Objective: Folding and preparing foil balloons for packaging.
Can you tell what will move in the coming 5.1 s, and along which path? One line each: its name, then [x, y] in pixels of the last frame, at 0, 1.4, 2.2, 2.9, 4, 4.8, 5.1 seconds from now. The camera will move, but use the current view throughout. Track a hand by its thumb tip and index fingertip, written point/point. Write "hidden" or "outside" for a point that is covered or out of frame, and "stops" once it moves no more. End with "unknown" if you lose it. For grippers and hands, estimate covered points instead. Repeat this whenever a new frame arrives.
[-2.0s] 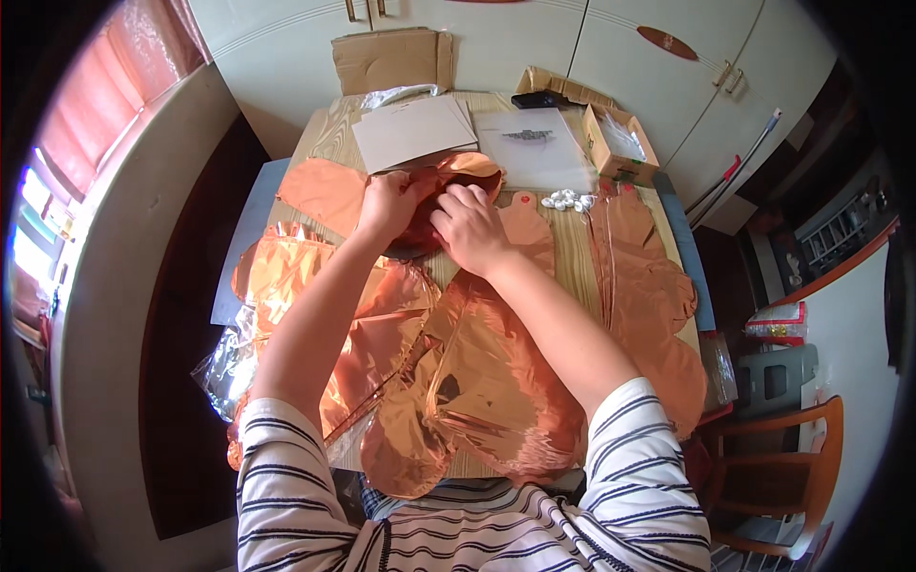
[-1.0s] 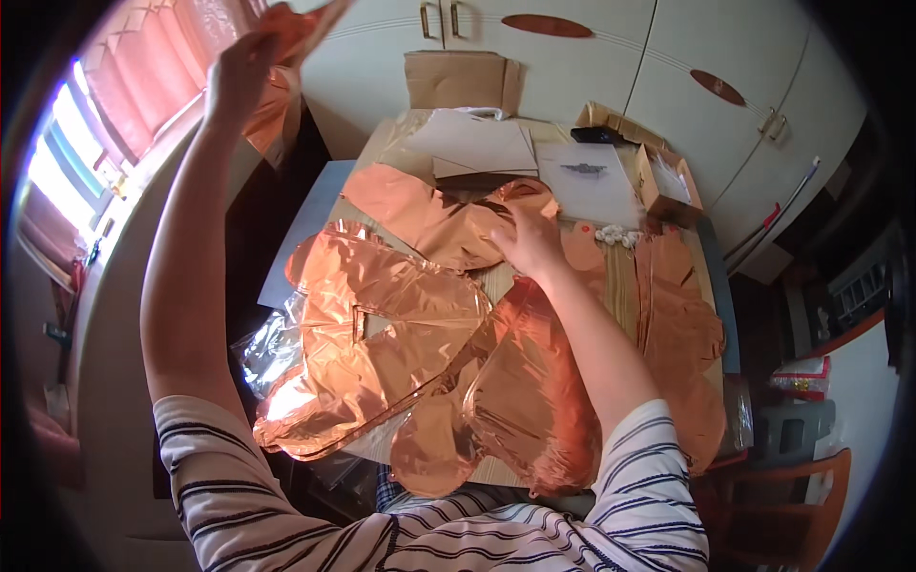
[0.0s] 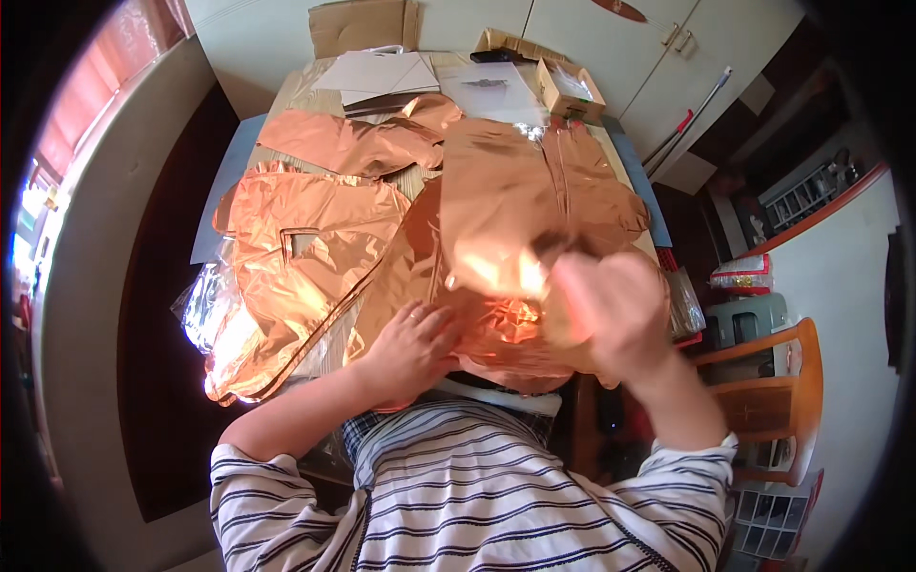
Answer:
copper foil letter balloon with two short arms: [494, 214] [478, 290] [484, 300] [477, 296] [480, 294] [482, 288] [484, 278]
left hand: [452, 363]/[455, 324] [440, 386]/[458, 355] [440, 392]/[454, 376] [446, 395]/[460, 379] [451, 396]/[467, 377] [470, 365]/[479, 344] [503, 341]/[512, 308]
right hand: [575, 284]/[568, 260] [554, 386]/[556, 375] [561, 382]/[567, 366] [570, 374]/[579, 366] [576, 374]/[577, 372] [574, 370]/[578, 364] [572, 372]/[578, 363]

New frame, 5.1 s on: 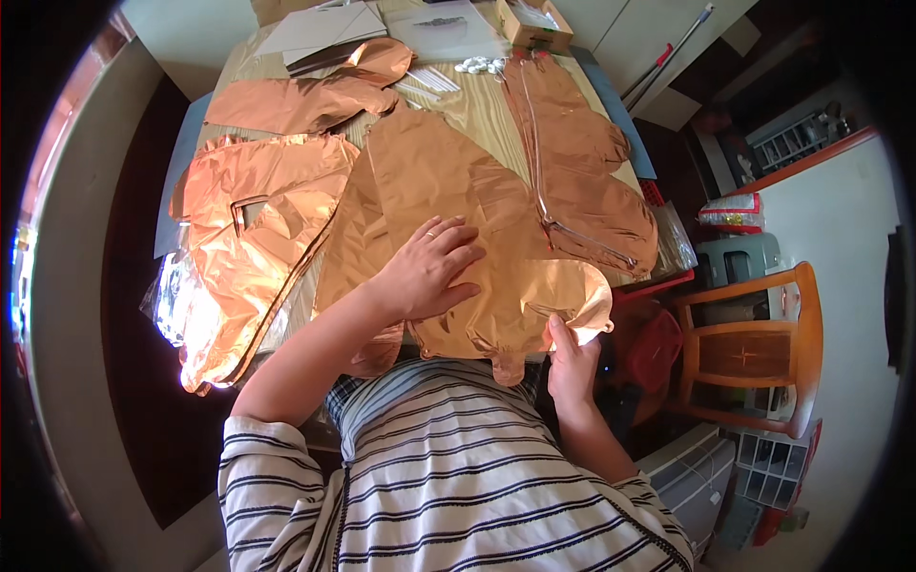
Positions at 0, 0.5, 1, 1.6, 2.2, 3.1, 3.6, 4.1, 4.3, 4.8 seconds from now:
left hand: [473, 289]/[480, 251] [472, 290]/[492, 263] [471, 289]/[493, 263] [471, 292]/[491, 263] [469, 292]/[487, 267] [457, 304]/[489, 264] [458, 301]/[490, 263] [459, 293]/[495, 261] [463, 280]/[490, 244] [475, 300]/[505, 267]
right hand: [554, 317]/[559, 307] [567, 317]/[569, 306] [567, 310]/[567, 299] [564, 312]/[569, 302] [570, 310]/[567, 304] [500, 359]/[495, 337] [514, 299]/[510, 268] [504, 313]/[507, 272] [501, 313]/[507, 272] [505, 312]/[516, 279]

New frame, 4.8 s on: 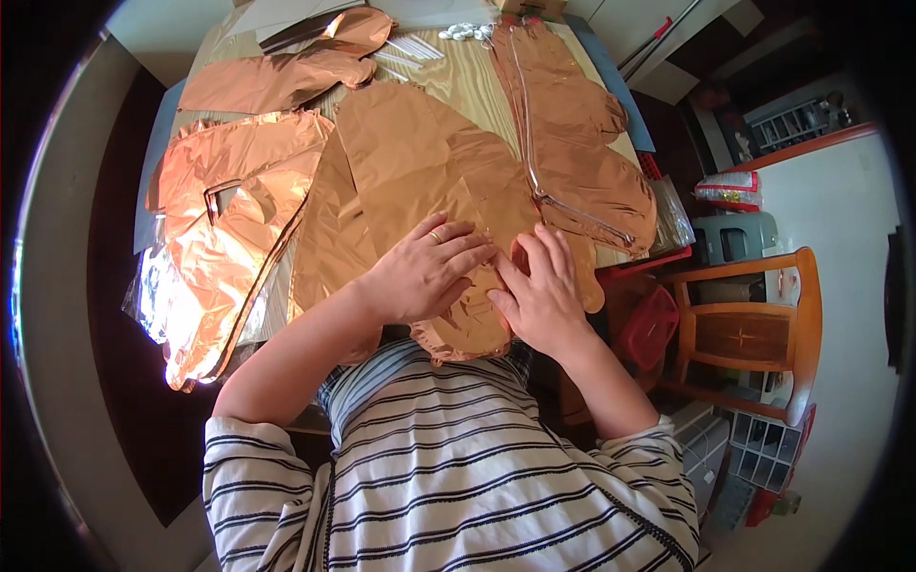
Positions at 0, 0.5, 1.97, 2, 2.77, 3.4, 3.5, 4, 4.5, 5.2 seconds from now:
copper foil letter balloon with two short arms: [418, 197] [419, 200] [430, 200] [427, 200] [418, 210] [439, 206] [442, 208] [447, 211] [450, 209] [444, 183]
left hand: [461, 281]/[493, 245] [463, 279]/[491, 250] [413, 235]/[411, 192] [407, 235]/[403, 190] [388, 255]/[372, 204] [453, 254]/[438, 191] [451, 255]/[437, 192] [461, 252]/[443, 187] [464, 254]/[451, 192] unknown
right hand: [493, 293]/[505, 259] [511, 268]/[486, 282] [502, 301]/[497, 324] [502, 301]/[497, 324] [492, 308]/[489, 331] [486, 306]/[482, 328] [485, 305]/[481, 328] [489, 304]/[489, 331] [489, 312]/[493, 335] [494, 151]/[511, 156]

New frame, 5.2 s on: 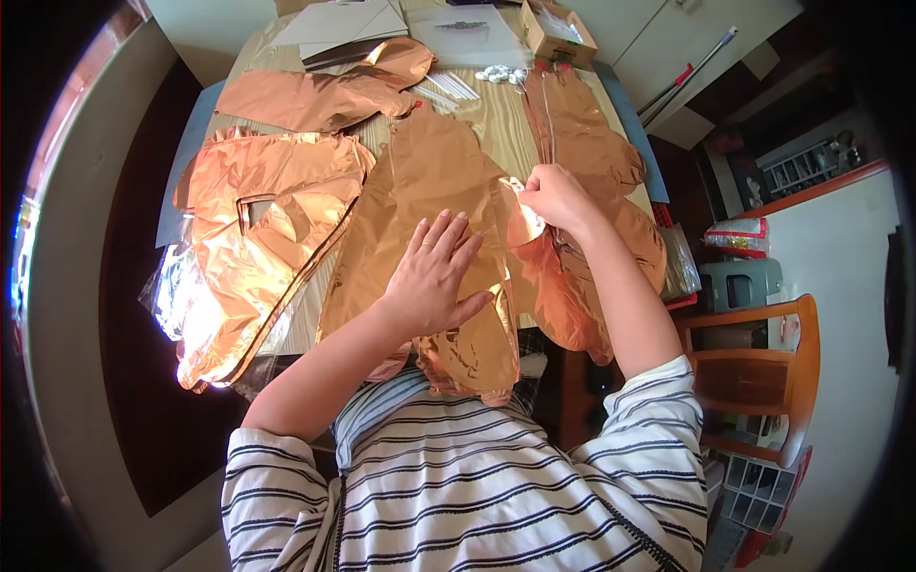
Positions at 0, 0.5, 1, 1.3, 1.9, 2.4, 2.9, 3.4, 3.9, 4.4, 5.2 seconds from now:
copper foil letter balloon with two short arms: [469, 222] [456, 212] [447, 205] [446, 210] [442, 215] [445, 217] [446, 220] [451, 223] [452, 220] [435, 194] [437, 168]
copper foil V-shaped balloon: [535, 265] [535, 265] [535, 265] [535, 265] [535, 265] [535, 265] [535, 265] [525, 263] [549, 277] [474, 299] [465, 284]
right hand: [519, 196]/[534, 201] [503, 205]/[495, 186] [484, 227]/[479, 188] [483, 228]/[477, 186] [485, 227]/[480, 182] [485, 233]/[486, 187] [483, 234]/[480, 185] [588, 297]/[610, 314] [585, 341]/[586, 344] [519, 272]/[515, 257] [477, 282]/[496, 223]

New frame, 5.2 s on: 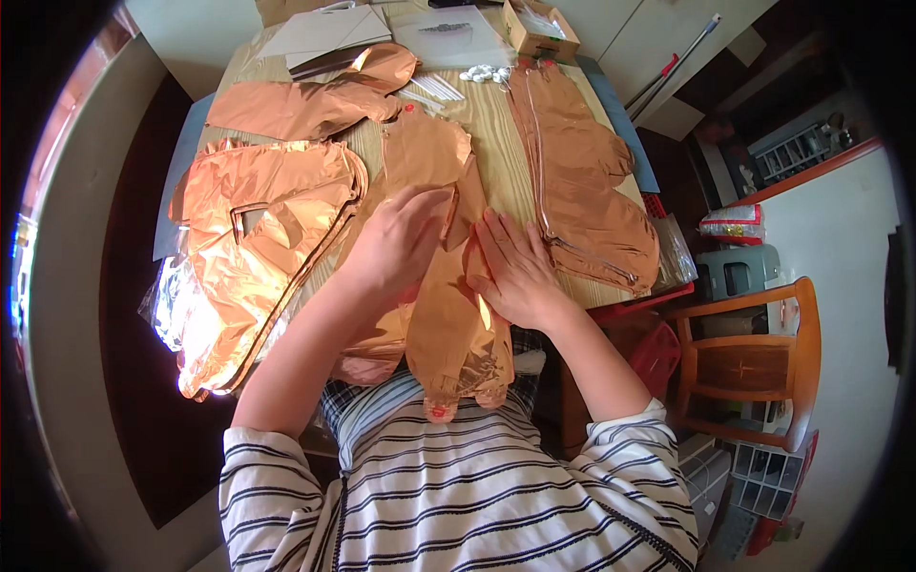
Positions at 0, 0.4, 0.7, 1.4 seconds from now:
copper foil letter balloon with two short arms: [422, 169] [420, 144] [418, 145] [414, 188]
left hand: [442, 231]/[451, 197] [468, 204]/[478, 172] [465, 201]/[477, 168] [392, 276]/[391, 245]
right hand: [469, 280]/[485, 221] [468, 286]/[481, 225] [474, 311]/[481, 247] [478, 269]/[478, 228]

